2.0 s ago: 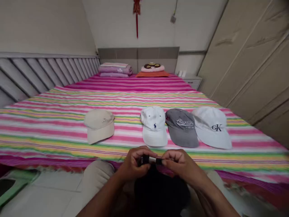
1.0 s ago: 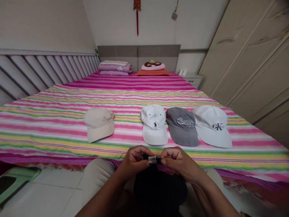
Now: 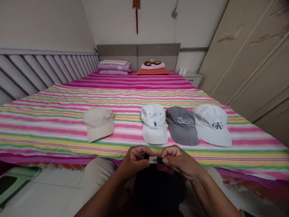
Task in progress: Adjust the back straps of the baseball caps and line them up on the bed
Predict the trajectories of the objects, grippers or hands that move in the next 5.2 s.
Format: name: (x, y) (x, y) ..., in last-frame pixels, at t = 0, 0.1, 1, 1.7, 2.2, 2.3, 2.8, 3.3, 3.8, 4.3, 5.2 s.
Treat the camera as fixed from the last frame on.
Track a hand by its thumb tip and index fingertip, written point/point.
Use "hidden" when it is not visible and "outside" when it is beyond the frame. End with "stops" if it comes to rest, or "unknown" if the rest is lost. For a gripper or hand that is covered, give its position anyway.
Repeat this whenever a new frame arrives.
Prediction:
dark navy baseball cap: (160, 190) (160, 191) (159, 190) (159, 190) (159, 190) (159, 190) (158, 189) (158, 189) (156, 188) (155, 187) (154, 181)
left hand: (152, 163)/(153, 156) (153, 163)/(153, 156) (151, 162)/(153, 156) (152, 163)/(153, 157) (152, 161)/(153, 157) (152, 161)/(153, 157) (152, 156)/(154, 155) (154, 159)/(153, 155) (151, 158)/(150, 159) (142, 155)/(141, 158) (147, 147)/(148, 152)
right hand: (162, 160)/(163, 162) (162, 160)/(163, 162) (160, 157)/(159, 160) (159, 159)/(158, 161) (158, 158)/(159, 161) (157, 158)/(157, 161) (157, 154)/(159, 157) (157, 157)/(160, 154) (155, 158)/(155, 153) (156, 165)/(157, 165) (164, 168)/(155, 161)

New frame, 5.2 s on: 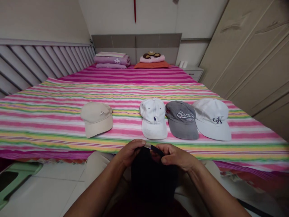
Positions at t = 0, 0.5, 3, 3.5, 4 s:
dark navy baseball cap: (154, 177) (154, 177) (161, 150) (158, 149) (134, 143)
left hand: (146, 143)/(148, 147) (144, 145)/(146, 147) (140, 126)/(146, 125) (139, 166)/(143, 152) (119, 146)/(120, 132)
right hand: (164, 164)/(154, 156) (166, 151)/(166, 155) unknown

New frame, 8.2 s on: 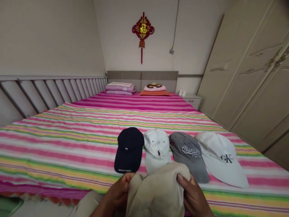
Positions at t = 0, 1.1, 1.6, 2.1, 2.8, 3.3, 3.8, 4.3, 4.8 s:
beige baseball cap: (157, 193) (169, 207) (169, 207) (171, 212) (166, 211) (166, 212) stops
left hand: (130, 183)/(134, 181) (158, 167)/(157, 171) (165, 165)/(165, 165) (176, 179)/(174, 170) (162, 169)/(164, 164) (164, 173)/(165, 166) (166, 176)/(167, 166) (166, 175)/(169, 166) (165, 175)/(166, 166)
right hand: (180, 175)/(171, 163) (207, 190)/(200, 197) (200, 173)/(190, 170) (175, 176)/(173, 173) (179, 172)/(183, 183) (177, 173)/(181, 183) (174, 174)/(176, 180) (171, 170)/(174, 179) (171, 171)/(173, 179)

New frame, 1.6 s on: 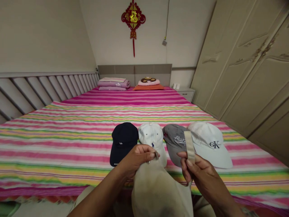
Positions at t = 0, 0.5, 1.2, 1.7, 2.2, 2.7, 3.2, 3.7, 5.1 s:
beige baseball cap: (160, 192) (161, 196) (157, 196) (157, 197) (156, 198) (156, 198) (155, 197) (154, 198) (154, 200)
left hand: (156, 155)/(157, 155) (165, 167)/(164, 159) (152, 159)/(155, 155) (154, 162)/(156, 156) (156, 165)/(158, 156) (157, 164)/(159, 156) (155, 164)/(157, 156) (154, 165)/(156, 157) (154, 163)/(151, 165)
right hand: (188, 159)/(179, 158) (165, 164)/(164, 162) (169, 161)/(172, 170) (166, 161)/(171, 169) (164, 162)/(166, 168) (162, 159)/(164, 167) (162, 160)/(164, 167) (162, 162)/(164, 169) (156, 170)/(157, 169)

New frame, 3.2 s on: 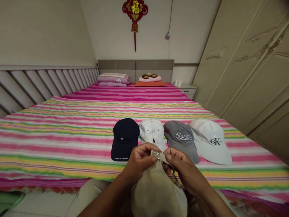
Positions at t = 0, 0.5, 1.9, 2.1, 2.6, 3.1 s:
beige baseball cap: (157, 190) (156, 191) (156, 193) (156, 194) (155, 195) (153, 197)
left hand: (157, 158)/(159, 151) (156, 159)/(158, 152) (156, 158)/(152, 160) (156, 158)/(151, 161) (154, 160)/(149, 162) (157, 163)/(156, 165)
right hand: (164, 155)/(166, 162) (164, 157)/(166, 164) (158, 165)/(159, 164) (160, 166)/(160, 167) (163, 168)/(163, 171) (167, 156)/(162, 164)

